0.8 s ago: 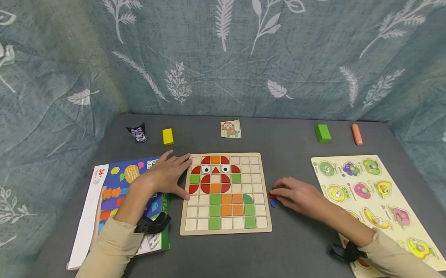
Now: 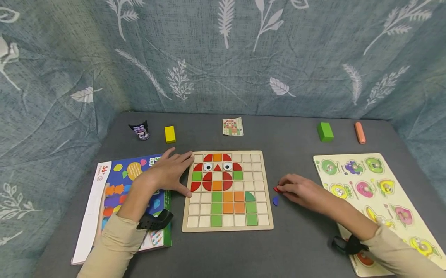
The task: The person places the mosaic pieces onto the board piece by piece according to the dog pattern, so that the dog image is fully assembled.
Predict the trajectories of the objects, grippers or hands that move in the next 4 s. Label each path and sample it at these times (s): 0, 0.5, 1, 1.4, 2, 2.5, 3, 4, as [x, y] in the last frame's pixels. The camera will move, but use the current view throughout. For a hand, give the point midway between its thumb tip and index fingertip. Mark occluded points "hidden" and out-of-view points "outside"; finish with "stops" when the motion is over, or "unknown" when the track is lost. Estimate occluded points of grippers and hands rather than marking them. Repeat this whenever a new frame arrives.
red quarter-circle mosaic piece: [277, 189] [262, 187] [238, 185] stops
dark blue mosaic piece: [275, 201] [275, 201] [275, 201] [275, 201] [275, 201] [275, 201] [275, 200] [267, 192]
right hand: [269, 191] [254, 189] [231, 186] [231, 185] [238, 187] [269, 201] [267, 202] [258, 191]

